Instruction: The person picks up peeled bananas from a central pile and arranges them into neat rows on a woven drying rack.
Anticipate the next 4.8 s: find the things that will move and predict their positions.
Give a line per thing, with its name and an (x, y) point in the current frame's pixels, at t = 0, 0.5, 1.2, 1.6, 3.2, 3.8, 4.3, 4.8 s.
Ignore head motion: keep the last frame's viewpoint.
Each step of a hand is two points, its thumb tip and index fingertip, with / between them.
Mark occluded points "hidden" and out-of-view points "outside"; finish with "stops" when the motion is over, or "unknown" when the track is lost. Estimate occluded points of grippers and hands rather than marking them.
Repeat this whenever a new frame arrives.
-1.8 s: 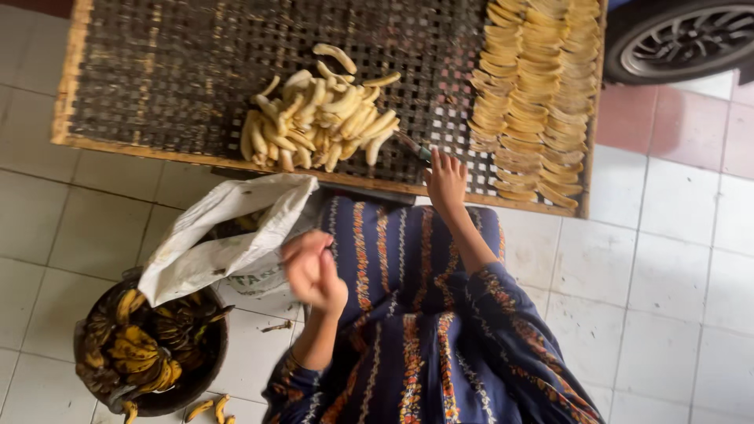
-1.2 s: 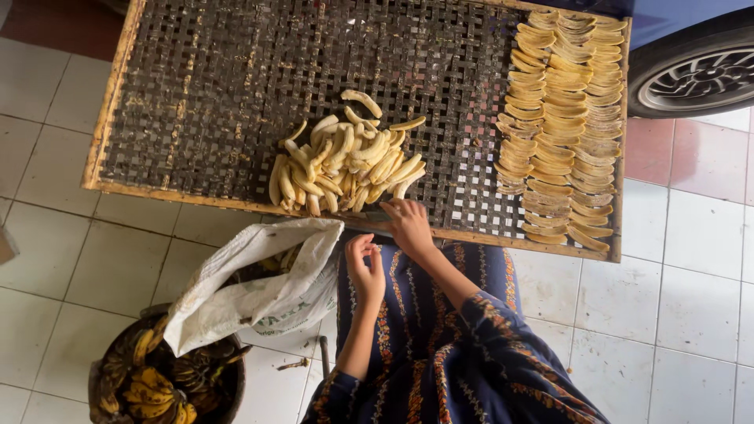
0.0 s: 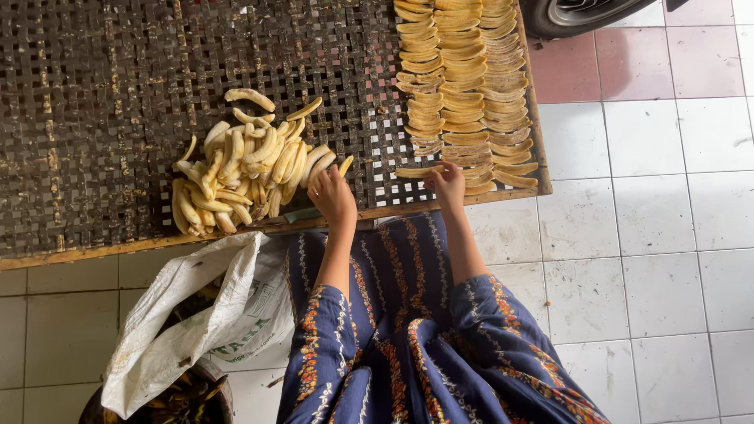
long banana slice: (415, 172) (405, 178) (380, 0) stops
long banana slice: (345, 166) (356, 180) (408, 175) (410, 177) (319, 89) (363, 6) outside outside
left hand: (343, 177)/(332, 167) (357, 178)/(353, 175) (402, 186)/(402, 177) (406, 185)/(402, 176) (342, 154)/(342, 153) (331, 141)/(321, 119) (312, 121)/(301, 109) (248, 138)/(242, 130)
right hand: (431, 169)/(434, 162) (424, 174)/(425, 166) (434, 184)/(436, 170) (413, 184)/(412, 174) unknown

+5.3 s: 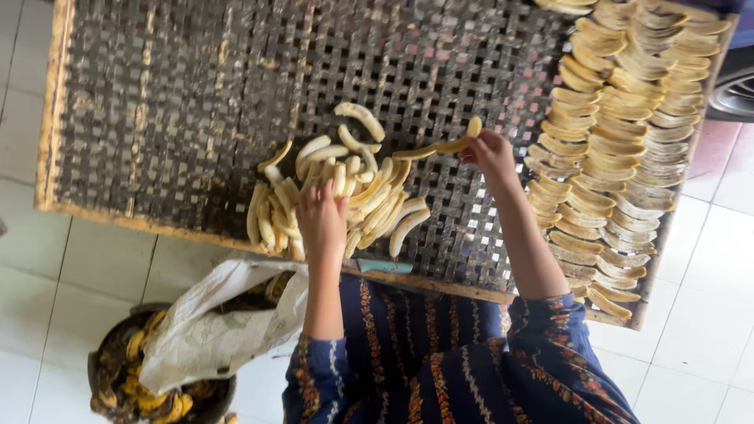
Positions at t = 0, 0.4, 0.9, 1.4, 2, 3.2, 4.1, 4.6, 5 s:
golden banana slice: (412, 153) (412, 153) (412, 153) (412, 153) (412, 153) hidden hidden (466, 129) (542, 51)
curved banana slice: (459, 141) (517, 40) (494, 217) (515, 253) (536, 256) stops
pale banana slice: hidden hidden (400, 199) (482, 253) (486, 209) (543, 28) stops
yellow banana slice: hidden hidden hidden hidden (452, 231) (495, 101) (544, 41) stops
left hand: (346, 197)/(329, 183) (328, 195)/(316, 187) (389, 210)/(400, 203) (473, 257)/(476, 253) (449, 237)/(452, 230) (450, 160)/(438, 143) (450, 161)/(445, 157) (432, 196)/(423, 177) (408, 230)/(414, 206)
right hand: (467, 136)/(462, 138) (527, 42)/(522, 46) (514, 214)/(506, 220) (526, 257)/(531, 254) (482, 218)/(482, 212) (509, 102)/(501, 107) (442, 146)/(445, 147) (478, 132)/(467, 121) (549, 56)/(552, 45)

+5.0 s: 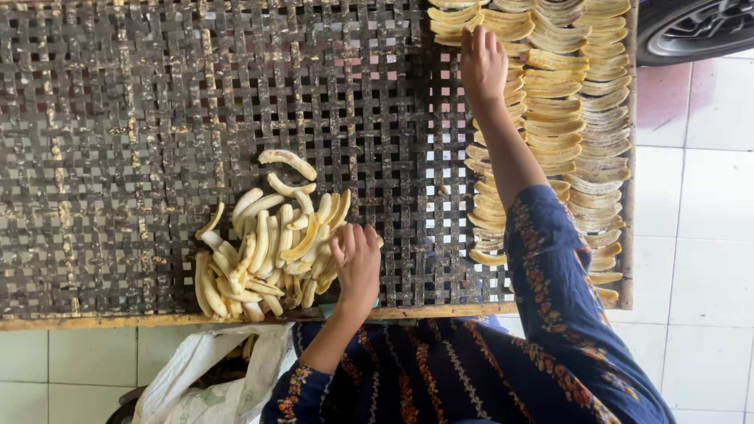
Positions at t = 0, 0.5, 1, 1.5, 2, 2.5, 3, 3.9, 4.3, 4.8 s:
pale banana slice: hidden hidden (398, 221) (421, 160) (441, 46) (453, 50) stops
curved banana slice: hidden hidden hidden (393, 202) (392, 206) (400, 191) (442, 57) (451, 63) stops
pale banana slice: hidden hidden hidden hidden hidden hidden hidden (430, 101) (454, 78) (458, 83)
long pale banana slice: hidden hidden (404, 257) (404, 245) (401, 235) (403, 228) (396, 229) (400, 238) (405, 245) (413, 164)
left hand: (364, 252)/(364, 227) (365, 230)/(368, 209) (382, 205)/(367, 182) (394, 200)/(393, 188) (390, 209)/(388, 194) (389, 197)/(386, 186) (384, 211)/(380, 203) (388, 213)/(389, 205) (387, 206)/(392, 204) (383, 184)/(355, 163)
right hand: (470, 38)/(470, 26) (412, 187)/(404, 172) (396, 219)/(394, 205) (423, 161)/(423, 154) (430, 50)/(435, 47) (397, 170)/(395, 172) (448, 60)/(468, 54) (435, 106)/(437, 96) (448, 80)/(453, 66) (416, 145)/(412, 148)

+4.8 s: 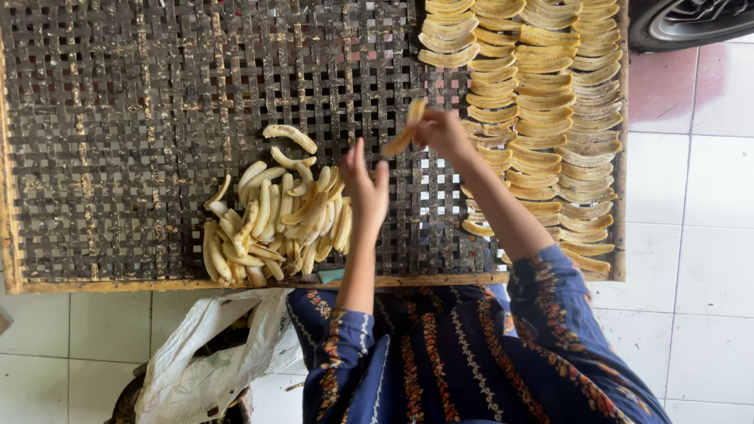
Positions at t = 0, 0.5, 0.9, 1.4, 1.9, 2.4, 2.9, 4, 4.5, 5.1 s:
long pale banana slice: (405, 131) (447, 63) stops
yellow banana slice: hidden hidden hidden hidden (402, 230) (437, 231) (473, 232) (481, 239) stops
golden banana slice: hidden hidden hidden hidden (389, 237) (401, 241) (409, 242) (472, 228) (475, 235) (475, 235)
yellow banana slice: hidden hidden hidden hidden hidden hidden (421, 270) (424, 281) (446, 268) (476, 251)
pale banana slice: hidden hidden hidden hidden (397, 244) (409, 246) (416, 260) (420, 292) (422, 301) (449, 327)
left hand: (382, 161)/(356, 141) (322, 208)/(292, 185) (352, 228)/(337, 212) (377, 237)/(358, 217) (404, 239)/(396, 224) (392, 230)/(397, 219) (404, 245)/(402, 226) (406, 247)/(405, 235) (407, 248)/(412, 239) (427, 255)/(432, 248)
right hand: (414, 126)/(411, 130) (440, 87)/(459, 81) (355, 234)/(352, 197) (376, 232)/(371, 220) (406, 236)/(402, 225) (471, 238)/(464, 225) (482, 238)/(481, 226) (467, 228)/(458, 236) (474, 276)/(478, 271) (449, 279)/(453, 260)

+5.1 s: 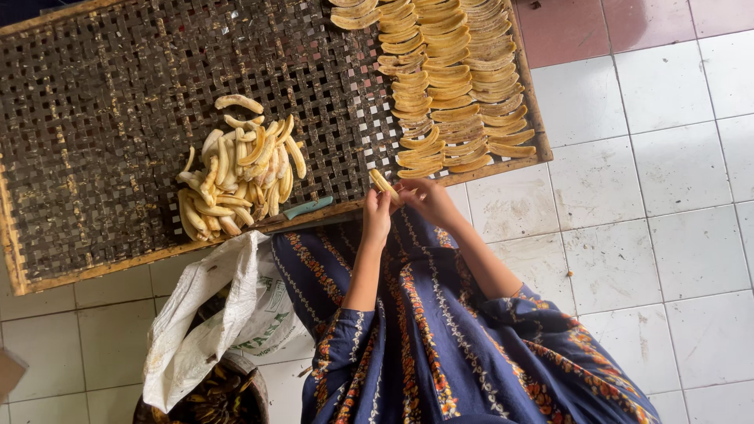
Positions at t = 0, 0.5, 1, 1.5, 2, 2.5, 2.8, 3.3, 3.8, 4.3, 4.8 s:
pale banana slice: (383, 185) (392, 120) (342, 10) (346, 0) stops
golden banana slice: hidden (368, 180) (339, 164) (343, 135) (356, 32) (365, 44) (370, 38) stops
pale banana slice: (296, 157) (296, 157) (296, 157) (296, 157) (306, 142) (322, 136) (328, 125) (348, 91) (369, 57) (368, 53) (366, 51)
left hand: (387, 191)/(391, 187) (376, 187)/(379, 180) (345, 175)/(341, 169) (350, 155)/(346, 154) (321, 166)/(311, 147) (327, 150)/(320, 145) (331, 141)/(328, 138) (330, 130)/(319, 118) (305, 143)/(301, 136) (332, 142)/(326, 140) (343, 139)/(338, 137)
right hand: (403, 195)/(403, 180) (403, 148)/(403, 138) (366, 38)/(366, 35) (348, 118)/(341, 117) (373, 41)/(368, 46) (376, 53)/(380, 46) (363, 81)/(368, 76) (352, 91)/(351, 94) (378, 66)/(378, 61) (385, 64)/(384, 60) (348, 123)/(345, 123)

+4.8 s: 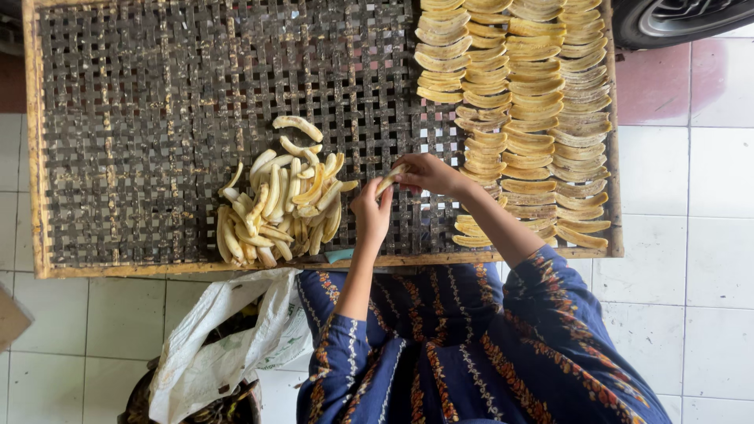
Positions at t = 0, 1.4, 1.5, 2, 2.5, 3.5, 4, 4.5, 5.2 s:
long banana slice: (390, 179) (431, 106) stops
golden banana slice: hidden (358, 163) (368, 163) (412, 150) (429, 120) (427, 115) stops
yellow banana slice: hidden (350, 165) (358, 164) (359, 170) (364, 201) (412, 178) (427, 151) (443, 123) (431, 127)
small banana slice: hidden (374, 208) (383, 207) (385, 221) (385, 221) (385, 221) (386, 227) (394, 154) (404, 123)
pale banana slice: hidden (368, 193) (374, 196) (378, 191) (374, 196) (355, 193) stops
left hand: (391, 185)/(387, 179) (363, 173)/(366, 168) (370, 175)/(372, 168) (370, 175)/(372, 179) (352, 182)/(359, 178) (374, 193)/(380, 186) (383, 230)/(379, 222) (398, 159)/(396, 155) (412, 129)/(409, 138)
right hand: (402, 170)/(397, 166) (451, 111)/(454, 100) (431, 122)/(433, 112) (413, 138)/(409, 139) (437, 130)/(433, 112) (408, 180)/(404, 175) (444, 127)/(447, 123) (451, 126)/(448, 123) (439, 134)/(443, 132)

